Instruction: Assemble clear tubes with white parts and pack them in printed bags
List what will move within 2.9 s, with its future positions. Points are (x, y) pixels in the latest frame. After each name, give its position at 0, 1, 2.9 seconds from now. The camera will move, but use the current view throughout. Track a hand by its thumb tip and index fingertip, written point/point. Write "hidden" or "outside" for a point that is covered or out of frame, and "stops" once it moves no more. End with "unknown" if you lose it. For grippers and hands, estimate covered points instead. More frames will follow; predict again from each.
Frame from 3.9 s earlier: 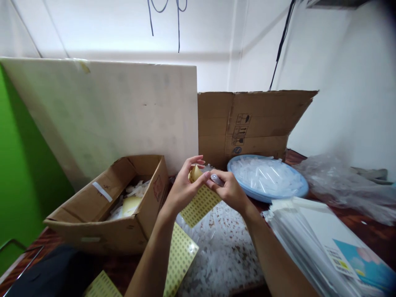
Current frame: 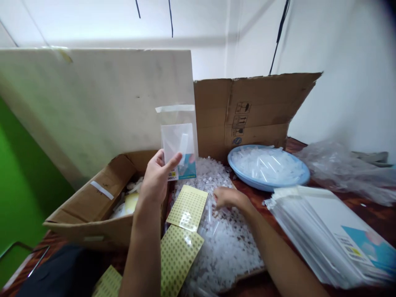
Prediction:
clear bag with printed card: (179, 151) (217, 171) (181, 160)
clear plastic tube: (183, 148) (204, 171) (179, 163)
clear plastic tube: hidden (220, 158) (184, 166)
white adhesive backing strip: (175, 108) (238, 142) (202, 124)
left hand: (182, 153)/(179, 151) (200, 161)/(198, 173) (174, 152)/(177, 161)

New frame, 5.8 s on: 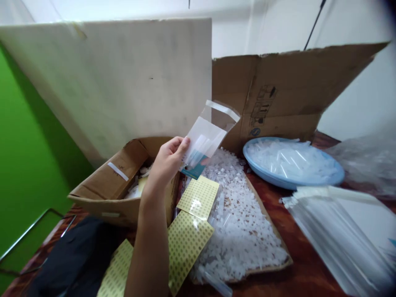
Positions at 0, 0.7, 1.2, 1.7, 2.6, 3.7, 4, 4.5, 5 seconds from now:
clear bag with printed card: (201, 147) (238, 143) (255, 185) (252, 188) (234, 177) (252, 202) stops
white adhesive backing strip: (223, 110) (268, 103) (246, 139) hidden hidden (228, 155) (227, 153) (226, 150) (223, 150)
left hand: (192, 138)/(192, 149) (243, 154)/(247, 140) (244, 155)/(253, 141) (236, 155)/(241, 151) (229, 156)/(232, 156) (227, 153)/(225, 156) (225, 151)/(224, 155) (222, 150)/(222, 154) (220, 145)/(215, 151)

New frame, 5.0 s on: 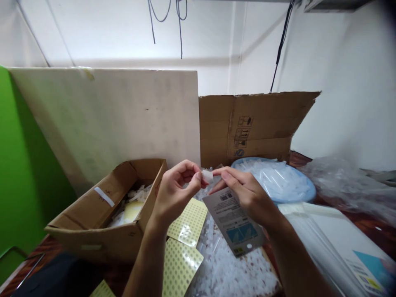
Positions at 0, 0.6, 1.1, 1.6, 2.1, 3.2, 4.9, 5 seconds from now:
clear bag with printed card: (234, 221) (238, 222) (239, 223) (240, 221) (242, 219) (234, 218) (235, 211) (234, 211)
white adhesive backing strip: (207, 176) (204, 173) (200, 171) (197, 169) (218, 170) (200, 168) (135, 184) (140, 195)
left hand: (204, 172)/(201, 177) (198, 170)/(195, 175) (191, 167)/(191, 180) (182, 168)/(184, 172) (187, 165)/(187, 166) (207, 170)/(209, 169) (134, 182)/(133, 177) (130, 185)/(130, 176)
right hand: (221, 171)/(208, 178) (228, 167)/(213, 175) (231, 165)/(216, 174) (235, 163)/(219, 172) (237, 162)/(225, 171) (227, 166)/(214, 175) (227, 166)/(219, 175) (227, 166)/(219, 177)

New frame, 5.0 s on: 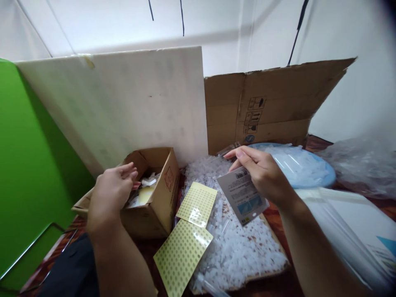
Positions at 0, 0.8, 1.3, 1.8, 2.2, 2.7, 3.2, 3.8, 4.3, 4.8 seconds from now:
clear bag with printed card: (243, 195) (227, 166) (214, 171) (223, 164) (228, 152) (231, 132) (228, 124) (228, 122) (228, 118) (234, 121)
left hand: (139, 171)/(138, 163) (247, 182)/(227, 146) (221, 160)/(226, 147) (219, 154)/(215, 150) (221, 155)/(223, 149) (213, 151)/(211, 154) (216, 153)/(214, 151) (214, 153)/(211, 153) (211, 153)/(208, 152) (222, 153)/(218, 154)
right hand: (235, 150)/(227, 161) (248, 141)/(231, 139) (238, 145)/(235, 142) (238, 148)/(241, 152) (246, 149)/(252, 152) (249, 156)/(260, 159) (247, 151)/(258, 154) (246, 152)/(253, 154) (249, 146)/(257, 157) (256, 142)/(264, 158)

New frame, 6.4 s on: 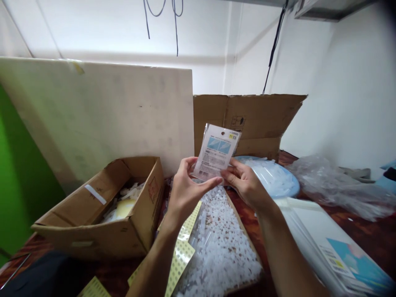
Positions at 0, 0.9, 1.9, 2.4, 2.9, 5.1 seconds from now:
left hand: (220, 179)/(201, 161) (211, 176)/(206, 173) (209, 181)/(199, 185) (207, 171)/(207, 182) (184, 158)/(189, 165) (217, 174)/(217, 177)
right hand: (221, 173)/(215, 158) (220, 173)/(212, 159) (223, 175)/(213, 163) (229, 169)/(222, 161) (317, 159)/(295, 146) (212, 169)/(214, 172)

